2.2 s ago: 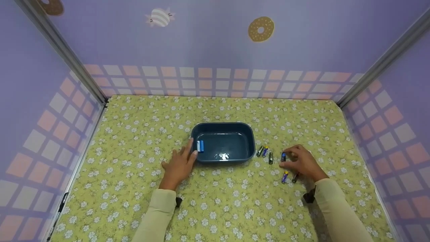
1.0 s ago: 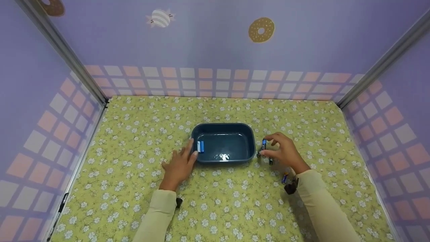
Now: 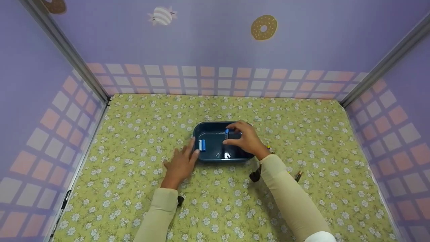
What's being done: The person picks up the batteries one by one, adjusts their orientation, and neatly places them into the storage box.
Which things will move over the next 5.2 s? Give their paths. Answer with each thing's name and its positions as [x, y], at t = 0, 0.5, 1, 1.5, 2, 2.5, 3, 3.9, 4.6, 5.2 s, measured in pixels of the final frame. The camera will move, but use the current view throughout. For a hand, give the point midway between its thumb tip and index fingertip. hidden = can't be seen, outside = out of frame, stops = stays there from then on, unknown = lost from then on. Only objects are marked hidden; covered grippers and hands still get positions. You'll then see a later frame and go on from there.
blue and black battery: [226, 134] [211, 136] [206, 140] [206, 143] stops
right hand: [223, 133] [208, 134] [203, 138] [202, 141] [202, 143] [202, 143] [202, 142] [220, 126] [262, 127] [273, 144]

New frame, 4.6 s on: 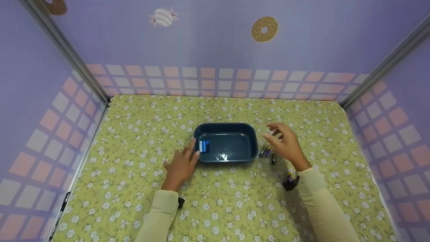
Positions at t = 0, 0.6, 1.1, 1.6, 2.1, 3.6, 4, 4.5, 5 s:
black and green battery: [273, 159] [273, 159] [273, 159] [273, 159] [273, 159] [265, 145] [253, 138] [236, 136] [222, 135]
right hand: [263, 128] [274, 146] [271, 153] [269, 156] [269, 157] [260, 143] [248, 137] [231, 134] [218, 133]

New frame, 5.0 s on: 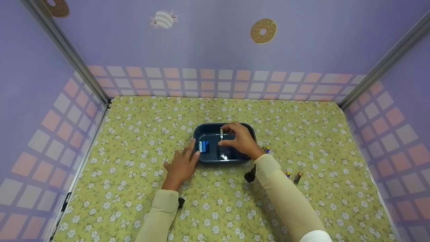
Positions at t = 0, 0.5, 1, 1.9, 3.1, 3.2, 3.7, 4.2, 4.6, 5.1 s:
black and green battery: [222, 135] [213, 139] [210, 142] [210, 145] stops
right hand: [217, 133] [209, 137] [206, 141] [206, 144] [208, 140] [208, 138] [230, 125] [259, 120] [266, 132] [263, 142]

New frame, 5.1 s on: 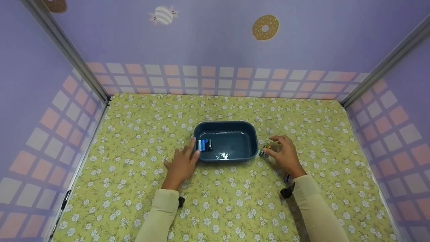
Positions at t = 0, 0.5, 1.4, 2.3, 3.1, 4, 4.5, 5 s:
black and green battery: [263, 151] [263, 151] [263, 150] [265, 149] [260, 136] [229, 133] [218, 137] [213, 140]
right hand: [264, 141] [261, 144] [259, 148] [261, 147] [256, 134] [225, 132] [214, 136] [210, 139]

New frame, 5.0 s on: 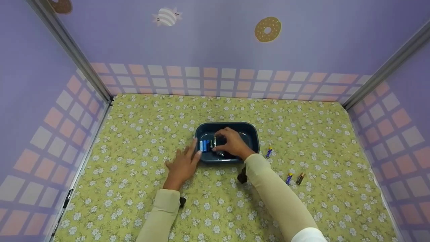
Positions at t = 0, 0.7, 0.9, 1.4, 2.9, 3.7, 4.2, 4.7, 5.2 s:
right hand: [211, 140] [211, 142] [211, 142] [211, 143] [257, 118] [267, 142] [266, 146] [266, 149] [265, 149]

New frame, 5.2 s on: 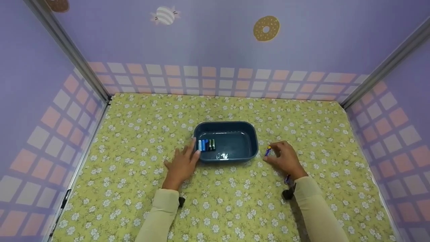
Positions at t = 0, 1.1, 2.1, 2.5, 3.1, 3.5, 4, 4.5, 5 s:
purple and yellow battery: [268, 151] [268, 151] [262, 139] [249, 133] [230, 135] [220, 138] [217, 141] stops
right hand: [264, 149] [263, 149] [257, 137] [245, 132] [225, 133] [216, 137] [214, 140] stops

